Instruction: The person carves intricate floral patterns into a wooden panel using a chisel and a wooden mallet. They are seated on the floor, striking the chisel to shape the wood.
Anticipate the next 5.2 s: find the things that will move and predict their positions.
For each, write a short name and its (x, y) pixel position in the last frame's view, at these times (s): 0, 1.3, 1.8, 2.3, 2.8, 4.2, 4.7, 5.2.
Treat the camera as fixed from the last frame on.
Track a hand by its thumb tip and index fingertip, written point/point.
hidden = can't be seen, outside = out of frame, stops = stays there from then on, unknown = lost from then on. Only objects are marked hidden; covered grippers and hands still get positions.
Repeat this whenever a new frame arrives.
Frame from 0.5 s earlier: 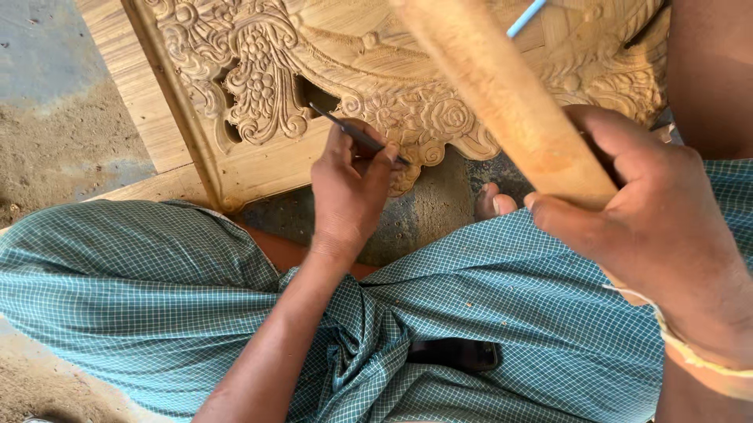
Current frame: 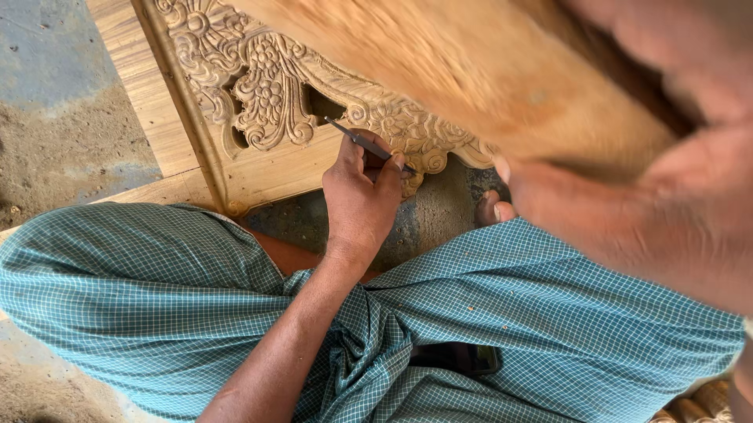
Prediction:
thin metal chisel: (369, 146) (456, 124) (480, 149) (475, 111) (383, 126) hidden (362, 140) (384, 159)
wooden block mallet: (482, 76) (629, 138) (648, 213) (650, 209) (604, 114) (377, 197) (556, 145) (552, 142)
left hand: (395, 160)/(382, 152) (431, 150)/(443, 143) (451, 162)/(457, 163) (450, 136)/(467, 126) (397, 154)/(387, 139) (384, 181)/(384, 185) (373, 145)/(370, 142) (397, 162)/(388, 156)
right hand: (519, 161)/(508, 68) (584, 211)/(598, 164) (572, 277)/(600, 252) (584, 278)/(608, 249) (565, 221)/(586, 157) (460, 208)/(409, 141) (537, 175)/(539, 157) (534, 164)/(536, 153)

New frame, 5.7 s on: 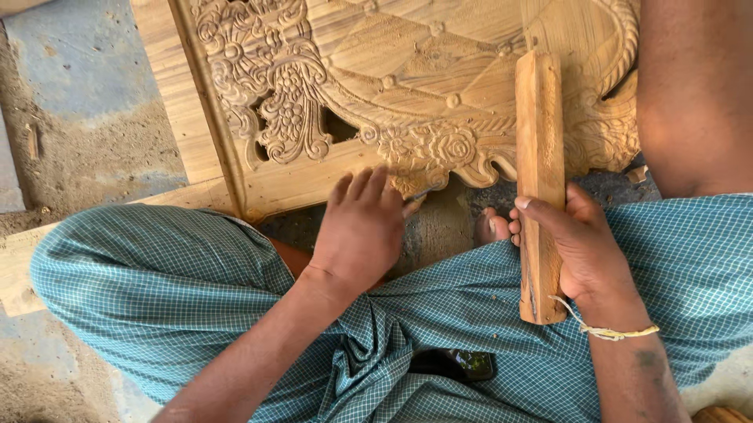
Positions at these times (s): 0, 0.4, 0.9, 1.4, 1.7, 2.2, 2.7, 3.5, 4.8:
thin metal chisel: (412, 201) (377, 165) (378, 162) (384, 163) (387, 167) (388, 150) (431, 142) (486, 157) hidden
wooden block mallet: (541, 188) (539, 190) (520, 126) (400, 129) (375, 129) (442, 103) (520, 111) (610, 224) (508, 46)
left hand: (402, 211)/(393, 198) (394, 169)/(389, 165) (397, 170)/(390, 166) (399, 165)/(391, 165) (397, 166)/(390, 168) (402, 164)/(398, 157) (428, 161)/(428, 155) (471, 160)/(475, 160) unknown
right hand: (524, 203)/(526, 195) (522, 205)/(526, 197) (500, 200)/(515, 128) (476, 159)/(445, 79) (466, 162)/(429, 88) (506, 156)/(483, 88) (541, 165)/(547, 101) (568, 270)/(604, 240) outside

